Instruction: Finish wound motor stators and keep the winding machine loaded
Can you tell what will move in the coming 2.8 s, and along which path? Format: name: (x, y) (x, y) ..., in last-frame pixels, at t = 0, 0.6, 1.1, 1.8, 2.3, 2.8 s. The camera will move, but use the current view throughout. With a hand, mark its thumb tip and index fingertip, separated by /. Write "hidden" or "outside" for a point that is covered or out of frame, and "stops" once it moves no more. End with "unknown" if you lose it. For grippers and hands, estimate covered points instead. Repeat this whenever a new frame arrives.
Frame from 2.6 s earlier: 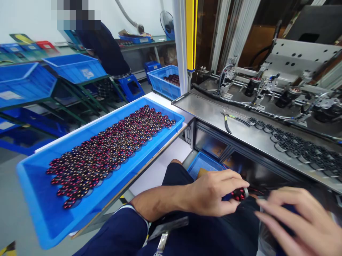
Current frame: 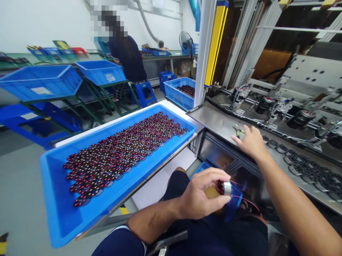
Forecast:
wound stator with red coils: (224, 188) (220, 178) (225, 179) (234, 192) (234, 192) (235, 195)
green-handled wire cutters: (239, 132) (259, 134) (254, 164) (245, 225) stops
left hand: (229, 201)/(232, 181) (228, 191)/(225, 173) (232, 191)/(230, 175) (241, 206)/(240, 186) (242, 206)/(239, 187) (239, 201)/(242, 194)
right hand: (234, 136)/(244, 129) (256, 134)/(252, 135) unknown

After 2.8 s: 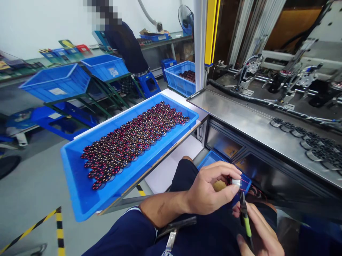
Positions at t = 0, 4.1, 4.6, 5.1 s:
wound stator with red coils: (234, 183) (226, 173) (231, 175) (165, 122)
left hand: (239, 189)/(243, 182) (218, 181)/(227, 152) (225, 191)/(228, 157) (172, 129)/(169, 118)

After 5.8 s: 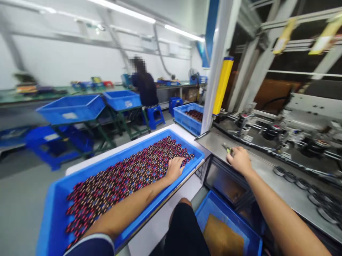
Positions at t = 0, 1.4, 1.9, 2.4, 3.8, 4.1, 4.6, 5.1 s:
green-handled wire cutters: (228, 151) (241, 160) stops

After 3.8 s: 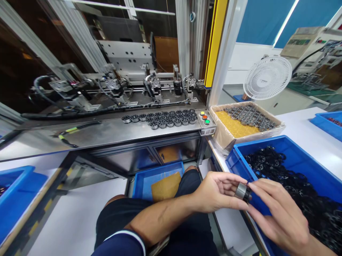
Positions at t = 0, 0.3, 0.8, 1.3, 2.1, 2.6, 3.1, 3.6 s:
silver stator core: (241, 191) (239, 191) (242, 191) (240, 191) (241, 193) (231, 178) (228, 179) (239, 193)
black plastic end cap: (248, 194) (246, 195) (249, 198) (246, 196) (245, 198) (231, 185) (222, 179) (233, 191)
black plastic end cap: hidden hidden hidden hidden hidden hidden (265, 176) (246, 195)
left hand: (249, 216)/(247, 184) (245, 223)/(246, 183) (249, 211)/(249, 186) (248, 212)/(245, 185) (252, 212)/(253, 189) (241, 188)/(239, 179) (238, 193)/(237, 173) (252, 221)/(248, 186)
right hand: (249, 199)/(248, 188) (249, 199)/(247, 190) (249, 206)/(248, 190) (249, 201)/(247, 189) (245, 202)/(244, 191) (268, 176)/(278, 182) (264, 175)/(265, 172) (246, 202)/(245, 200)

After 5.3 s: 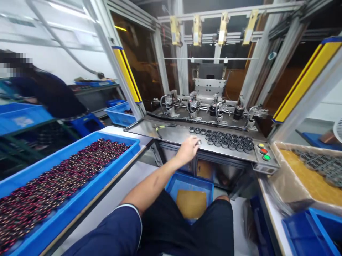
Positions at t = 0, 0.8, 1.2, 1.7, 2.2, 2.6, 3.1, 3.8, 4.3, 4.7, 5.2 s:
silver stator core: (198, 142) (186, 130) stops
silver stator core: hidden hidden hidden hidden hidden (338, 235) outside outside outside outside outside
left hand: (204, 147)/(205, 143) (189, 132)/(188, 129) (191, 132)/(190, 131) (316, 164)/(312, 156) (338, 175)/(331, 167) outside outside outside outside outside outside

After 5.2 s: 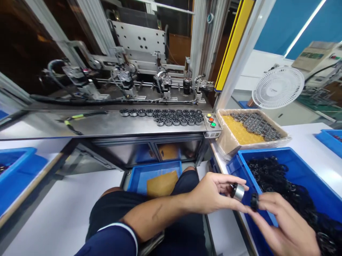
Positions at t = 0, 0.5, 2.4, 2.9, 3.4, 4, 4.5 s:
silver stator core: (239, 192) (243, 201) (145, 118) (149, 117) stops
black plastic end cap: (234, 190) (237, 198) hidden hidden hidden hidden hidden
silver stator core: hidden hidden hidden hidden hidden (252, 164) (251, 207)
black plastic end cap: hidden hidden hidden hidden hidden (275, 184) (259, 213)
left hand: (249, 224)/(248, 185) (252, 243)/(252, 194) (151, 121)/(149, 115) (200, 112)/(202, 104) (245, 123)/(242, 119) (262, 170)/(258, 158) outside/(260, 200)

